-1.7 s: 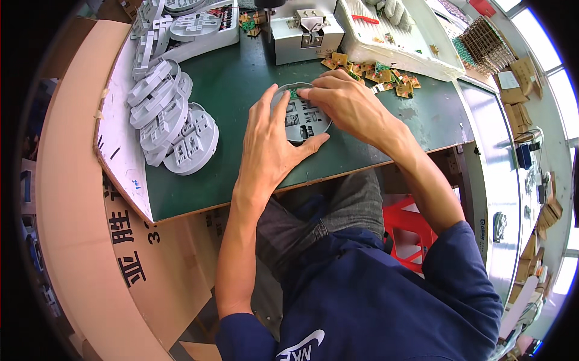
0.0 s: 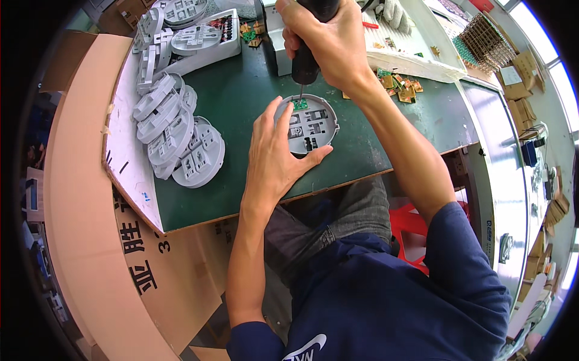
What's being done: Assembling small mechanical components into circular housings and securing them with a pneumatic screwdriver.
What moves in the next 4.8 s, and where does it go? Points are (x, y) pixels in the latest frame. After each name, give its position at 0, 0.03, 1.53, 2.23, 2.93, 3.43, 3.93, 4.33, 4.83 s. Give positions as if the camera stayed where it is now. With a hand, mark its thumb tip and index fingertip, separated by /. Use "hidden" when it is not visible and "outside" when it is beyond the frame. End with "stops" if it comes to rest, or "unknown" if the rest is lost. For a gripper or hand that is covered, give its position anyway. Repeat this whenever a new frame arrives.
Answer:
round gray plastic housing: (308, 125) (307, 125) (304, 126) (296, 123) (438, 121) stops
round gray plastic housing: (196, 38) (196, 38) (196, 38) (199, 36) (244, 129) (295, 130) (305, 130) stops
black pneumatic screwdriver: (310, 41) (310, 41) (299, 17) outside stops
small green circuit board: hidden hidden hidden hidden hidden hidden (388, 89) (331, 112) (317, 122)
left hand: (328, 150)/(287, 106) (328, 150)/(287, 106) (301, 136)/(279, 100) (185, 50)/(193, 29) (219, 119)/(220, 98) (277, 117)/(269, 106) (270, 118)/(264, 102) (321, 125)/(327, 112) (303, 125)/(302, 114)
right hand: outside outside outside (298, 159)/(290, 121) (455, 112)/(447, 106) (440, 100)/(445, 88) (383, 94)/(389, 85) (334, 122)/(337, 110) (326, 127)/(315, 114)

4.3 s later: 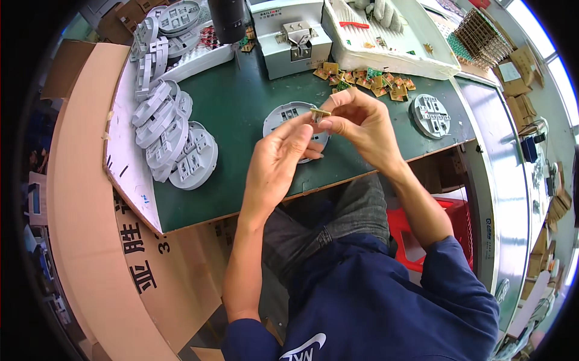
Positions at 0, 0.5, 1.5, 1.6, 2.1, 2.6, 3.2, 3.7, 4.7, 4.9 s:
black pneumatic screwdriver: (227, 19) (227, 19) (227, 19) (227, 19) (227, 19) (227, 19) (227, 19) (227, 19) (307, 1) (302, 8)
small green circuit board: (319, 113) (306, 123) (313, 131) (314, 133) (318, 134) (315, 112) (291, 109) stops
left hand: (308, 126)/(316, 113) (292, 127)/(291, 116) (301, 140)/(301, 129) (301, 141)/(301, 130) (302, 145)/(300, 133) (302, 147)/(290, 124) (321, 153)/(276, 109) (319, 152)/(280, 114) stops
right hand: (322, 122)/(326, 111) (314, 128)/(304, 116) (317, 143)/(303, 122) (316, 145)/(303, 125) (318, 148)/(304, 126) (320, 126)/(309, 109) (299, 116)/(290, 99) (305, 107)/(293, 86) outside outside

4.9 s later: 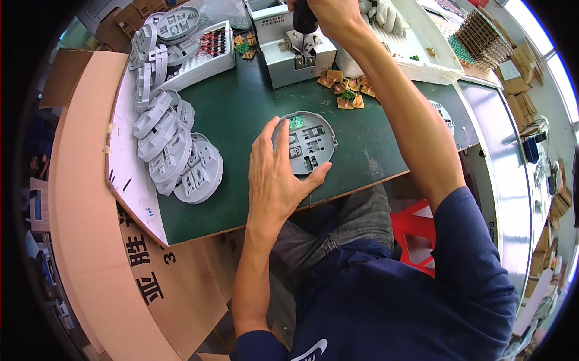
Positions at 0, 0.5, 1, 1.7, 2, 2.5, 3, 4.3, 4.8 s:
round gray plastic housing: (305, 143) (305, 143) (304, 143) (305, 143) (305, 143) (304, 143) (299, 145) (446, 115) (442, 114)
round gray plastic housing: (143, 85) (143, 85) (143, 85) (143, 85) (143, 85) (143, 85) (143, 85) (92, 90) (237, 150)
black pneumatic screwdriver: (305, 15) (316, 52) (316, 56) (298, 56) (293, 58) (284, 48) (297, 15) outside outside
left hand: (327, 166)/(284, 123) (324, 164)/(285, 122) (325, 166)/(282, 123) (327, 164)/(282, 123) (327, 164)/(283, 123) (325, 163)/(282, 123) (211, 143)/(197, 125) (81, 102)/(85, 97) (215, 162)/(199, 139)
right hand: outside (273, 17)/outside (284, 3)/outside (259, 35)/(261, 31) (252, 49)/(263, 51) (242, 46)/(257, 47) outside (451, 92)/(440, 93) (419, 125)/(440, 90)

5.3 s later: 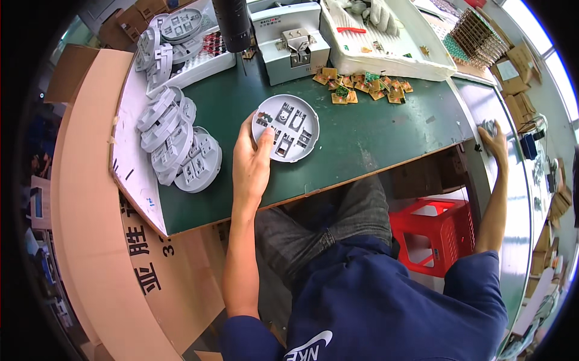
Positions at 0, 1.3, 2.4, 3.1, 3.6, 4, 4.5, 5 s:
round gray plastic housing: (486, 137) (501, 217) stops
round gray plastic housing: (489, 134) (505, 216) stops
round gray plastic housing: (285, 128) (305, 139) (296, 125) (296, 125) (296, 125) (296, 125) (297, 130) (296, 135)
small green circuit board: hidden (363, 82) (315, 146) (330, 134) (337, 132) (337, 130) (284, 110) (287, 119)
left hand: (266, 126)/(263, 112) (326, 163)/(277, 111) (308, 137)/(295, 104) (318, 140)/(319, 127) (322, 143)/(324, 131) (323, 144)/(320, 129) (314, 151)/(259, 105) (310, 163)/(267, 107)
right hand: (478, 128)/(493, 120) (361, 87)/(362, 84) (328, 147)/(313, 120) (332, 142)/(323, 121) (336, 145)/(325, 121) (336, 142)/(324, 119) (293, 113)/(284, 97) (293, 120)/(282, 104)

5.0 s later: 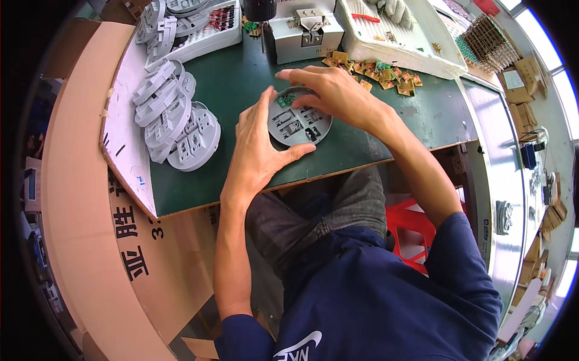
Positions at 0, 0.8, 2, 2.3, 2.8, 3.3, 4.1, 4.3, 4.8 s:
black pneumatic screwdriver: (260, 10) outside (302, 22) (298, 27) (302, 31) (296, 33) (282, 35) (280, 36) (284, 18)
left hand: (311, 148)/(270, 86) (323, 147)/(282, 100) stops
right hand: (296, 102)/(285, 84) outside (259, 2)/outside (256, 8)/(261, 1) (250, 26)/(258, 17) (256, 5)/(267, 8) (240, 35)/(246, 22) (237, 30)/(244, 17) outside/(261, 0)

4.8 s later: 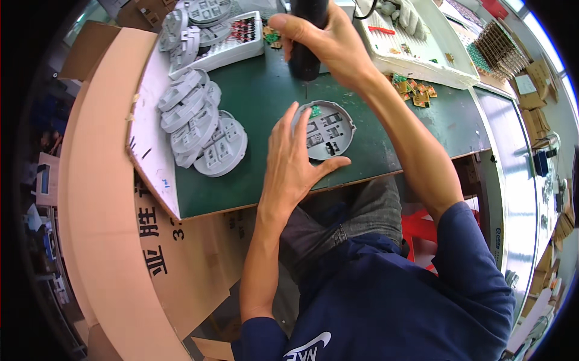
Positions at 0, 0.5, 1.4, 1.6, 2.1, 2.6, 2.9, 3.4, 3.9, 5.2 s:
round gray plastic housing: (324, 130) (315, 130) (445, 110) stops
round gray plastic housing: (179, 90) (178, 89) (152, 72) (149, 69) (310, 130) (324, 124) stops
black pneumatic screwdriver: (308, 34) (270, 1) stops
small green circuit board: hidden hidden hidden hidden (382, 91) (356, 96) (342, 110) (342, 132) (351, 139) (316, 104)
left hand: (341, 156)/(304, 110) (190, 83)/(159, 83) (149, 74)/(140, 78) (142, 71)/(143, 77) (303, 127)/(290, 112) (320, 114)/(308, 91) (346, 115)/(345, 107) (334, 146)/(330, 131) (337, 148)/(338, 135) (350, 146)/(297, 98)
right hand: (274, 16)/(285, 17) (306, 152)/(307, 93) (448, 93)/(457, 81) (378, 109)/(388, 89) (381, 103)/(386, 88) (353, 110)/(355, 86) (340, 126)/(346, 94) (348, 144)/(337, 118) (351, 151)/(338, 130) (325, 109)/(314, 93)

